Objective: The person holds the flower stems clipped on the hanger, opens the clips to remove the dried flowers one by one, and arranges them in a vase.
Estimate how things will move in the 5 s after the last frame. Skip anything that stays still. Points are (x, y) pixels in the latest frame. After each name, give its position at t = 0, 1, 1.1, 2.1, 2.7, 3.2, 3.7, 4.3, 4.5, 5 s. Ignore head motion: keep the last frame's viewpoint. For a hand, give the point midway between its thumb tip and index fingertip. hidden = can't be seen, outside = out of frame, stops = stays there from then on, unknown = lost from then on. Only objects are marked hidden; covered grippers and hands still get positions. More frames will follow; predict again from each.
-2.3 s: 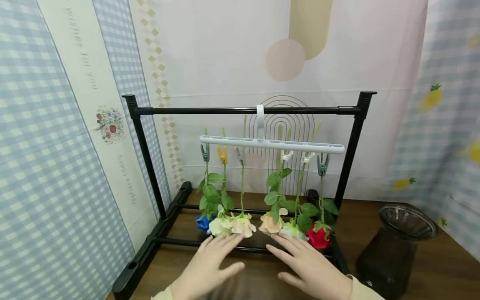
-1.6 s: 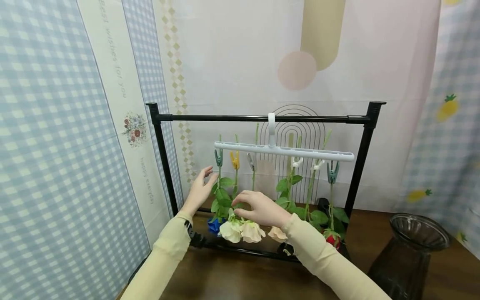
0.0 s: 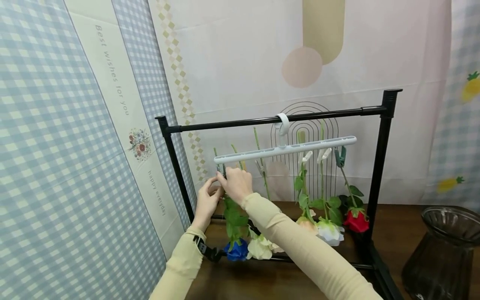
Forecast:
blue rose: (232, 218) (226, 216) (230, 219) (243, 234) (263, 227) (321, 186) (381, 150) (430, 141) (427, 138) (425, 139)
teal clip: (221, 171) (229, 159) stops
left hand: (224, 180) (240, 196) (248, 200) (291, 238) (316, 238) (389, 263) (427, 240) (442, 231) (442, 228) (424, 220)
right hand: (225, 178) (240, 194) (250, 206) (297, 240) (325, 232) (379, 199) (420, 196) (434, 192) (434, 188) (424, 184)

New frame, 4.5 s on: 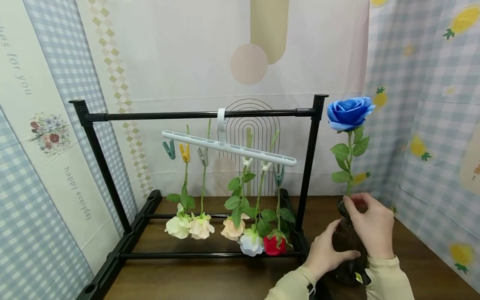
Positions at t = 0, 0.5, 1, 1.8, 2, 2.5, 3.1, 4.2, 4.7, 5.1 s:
blue rose: (350, 152) (351, 152) (351, 177) (345, 173) stops
cream-yellow rose: (183, 196) (183, 196) (183, 196) (183, 196) (183, 196) (188, 194) (190, 200) (193, 203) (190, 208) (177, 206)
yellow clip: (185, 152) (185, 152) (185, 152) (185, 152) (185, 152) (185, 152) (185, 152) (181, 162) (187, 164) (192, 166)
left hand: (352, 233) (342, 224) (345, 216) (309, 232) (239, 183) (190, 161) (195, 171) (192, 176) (192, 181) (171, 185)
right hand: (349, 197) (345, 192) (364, 177) (353, 179) (343, 184) (278, 200) (230, 191) (186, 165) (190, 164) (191, 166)

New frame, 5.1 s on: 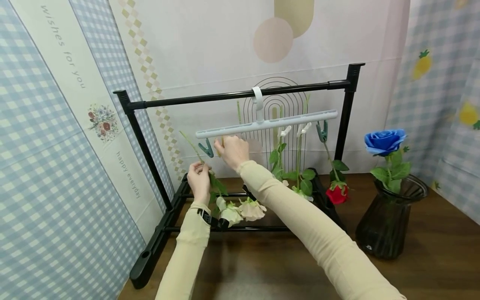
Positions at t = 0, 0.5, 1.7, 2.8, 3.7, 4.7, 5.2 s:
cream-yellow rose: (214, 182) (214, 176) (223, 190) (239, 191) (289, 140) (391, 114) (411, 122)
yellow clip: (220, 145) (224, 139) (233, 137) stops
left hand: (208, 162) (210, 160) (251, 180) (276, 189) (326, 197) (369, 196) (387, 203)
right hand: (222, 146) (227, 147) (263, 180) (282, 186) (336, 152) (390, 154) (399, 166)

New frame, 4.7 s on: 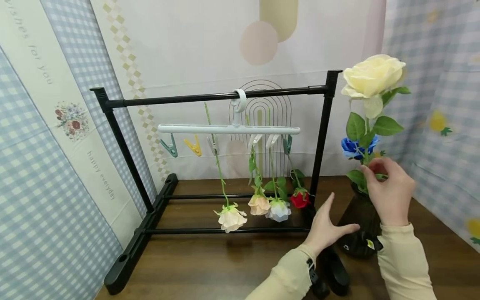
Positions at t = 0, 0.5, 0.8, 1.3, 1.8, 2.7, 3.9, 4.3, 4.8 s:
cream-yellow rose: (369, 123) (389, 132) (383, 141) (374, 171) (375, 168) (387, 176) stops
grey clip: (214, 146) (214, 146) (214, 146) (214, 146) (214, 146) (214, 146) (221, 142) (224, 144) (225, 144)
left hand: (347, 206) (363, 215) (363, 214) (363, 214) (362, 208) (267, 169) (229, 165) (229, 167) (220, 177)
right hand: (367, 165) (375, 178) (373, 177) (371, 174) (377, 168) (284, 167) (220, 143) (225, 149) (228, 147)

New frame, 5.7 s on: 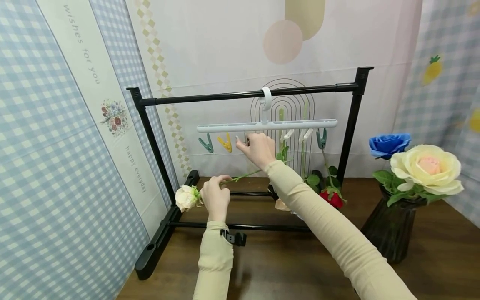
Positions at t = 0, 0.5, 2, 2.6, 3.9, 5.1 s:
pale peach rose with bare stem: (221, 184) (236, 180) (290, 157) (334, 121) (389, 146) (379, 149)
left hand: (228, 182) (245, 181) (322, 205) (359, 202) (389, 210) (328, 174)
right hand: (246, 145) (249, 158) (314, 161) (354, 140) (393, 178) (361, 175)

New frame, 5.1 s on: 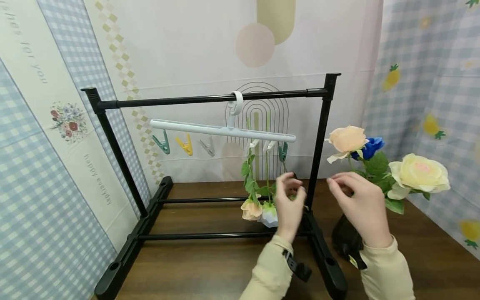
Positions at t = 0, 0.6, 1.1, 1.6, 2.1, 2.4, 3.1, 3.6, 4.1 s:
peach rose with leafy stem: (250, 183) (250, 184) (254, 183) (253, 187) (241, 171) (239, 171) (221, 194) (232, 199) (233, 198)
left hand: (300, 180) (247, 153) (254, 152) (253, 157) (246, 159) (243, 160) (239, 181) (254, 188) (254, 190)
right hand: (330, 181) (261, 148) (252, 145) (251, 148) (250, 149) (249, 149) (253, 151) (253, 153) (255, 180)

